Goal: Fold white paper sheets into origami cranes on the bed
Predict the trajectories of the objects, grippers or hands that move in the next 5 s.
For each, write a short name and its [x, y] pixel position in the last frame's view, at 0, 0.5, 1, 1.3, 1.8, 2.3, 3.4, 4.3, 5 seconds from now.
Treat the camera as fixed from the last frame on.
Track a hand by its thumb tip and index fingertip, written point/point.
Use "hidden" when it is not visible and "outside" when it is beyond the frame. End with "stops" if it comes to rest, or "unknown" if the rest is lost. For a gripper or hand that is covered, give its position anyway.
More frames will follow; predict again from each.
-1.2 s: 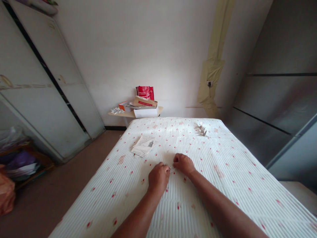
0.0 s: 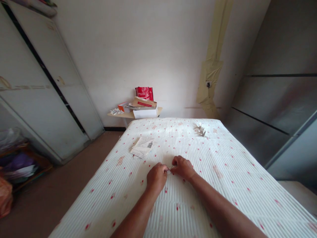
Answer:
folded white origami paper: [169, 170] [171, 169] [171, 169] [169, 163] [165, 162] [165, 163] [165, 168] stops
left hand: [164, 172]/[168, 172] [166, 172]/[168, 164] [166, 170]/[168, 169] [163, 166]/[164, 167] [162, 164]/[161, 164] [166, 165]/[163, 164] [164, 167]/[165, 167] [163, 168]/[165, 165] [162, 170]/[165, 170]
right hand: [174, 169]/[174, 166] [178, 170]/[172, 166] [176, 171]/[172, 167] [177, 164]/[175, 158] [170, 166]/[170, 167] [169, 166]/[170, 167] [170, 166]/[166, 166] stops

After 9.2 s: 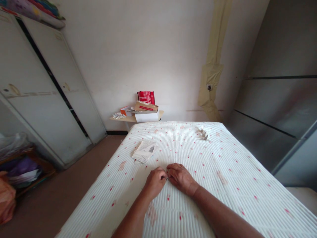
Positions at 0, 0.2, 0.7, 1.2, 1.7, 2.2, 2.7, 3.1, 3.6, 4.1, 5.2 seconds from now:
folded white origami paper: [167, 175] [167, 176] [167, 175] [167, 177] [167, 176] [168, 176] [167, 175] [162, 170] [163, 170] stops
left hand: [163, 178]/[168, 180] [163, 180]/[168, 181] [162, 179]/[167, 180] [162, 179]/[166, 180] [163, 178]/[166, 181] [163, 177]/[165, 180] [163, 175]/[165, 177] [161, 169]/[160, 169] [162, 170]/[162, 170] [165, 170]/[163, 166] [165, 171]/[163, 174]
right hand: [169, 176]/[168, 176] [170, 175]/[169, 176] [171, 174]/[168, 175] [170, 177]/[168, 177] [167, 176]/[167, 177] [171, 173]/[169, 174] [170, 173]/[168, 171] [169, 169]/[167, 167] [166, 170]/[165, 171] [167, 170]/[171, 175] [165, 171]/[169, 175]

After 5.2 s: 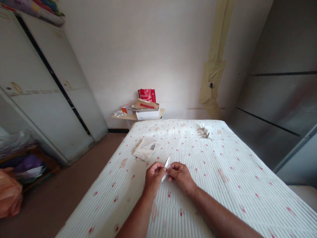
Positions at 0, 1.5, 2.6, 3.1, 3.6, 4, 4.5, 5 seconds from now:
folded white origami paper: [166, 169] [168, 167] [171, 176] [171, 178] [173, 179] [171, 179] stops
left hand: [166, 169]/[164, 171] [167, 170]/[167, 168] [167, 179]/[171, 178] [167, 180]/[170, 176] [167, 180]/[170, 176] [167, 179]/[170, 175] stops
right hand: [166, 168]/[170, 173] [169, 169]/[172, 171] [175, 177]/[172, 178] [174, 177]/[172, 182] [179, 180]/[178, 186] [176, 182]/[171, 184] [180, 185]/[175, 190] [177, 179]/[177, 178]

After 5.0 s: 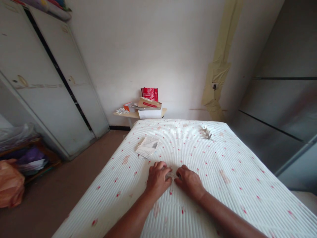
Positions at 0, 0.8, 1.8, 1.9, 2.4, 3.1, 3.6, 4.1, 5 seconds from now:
left hand: [169, 178]/[172, 171] [169, 175]/[170, 173] [166, 178]/[170, 180] [165, 177]/[172, 177] [168, 174]/[170, 176] [172, 175]/[168, 182] [171, 182]/[170, 185] stops
right hand: [179, 178]/[178, 177] [179, 178]/[176, 176] [182, 178]/[175, 175] [181, 178]/[175, 175] [177, 175]/[176, 176] [175, 178]/[178, 182] [178, 184]/[177, 186] [178, 178]/[174, 177] [178, 177]/[177, 176]

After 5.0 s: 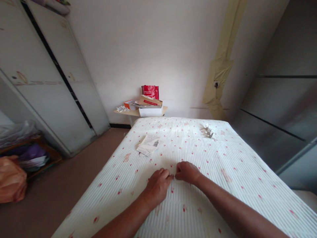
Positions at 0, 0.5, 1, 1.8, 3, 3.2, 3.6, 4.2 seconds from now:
right hand: [179, 176]/[178, 174] [178, 173]/[177, 172] [174, 173]/[173, 171] [186, 179]/[185, 177] [174, 180]/[176, 177] [178, 181]/[177, 178] [183, 183]/[181, 181] [190, 179]/[187, 175]

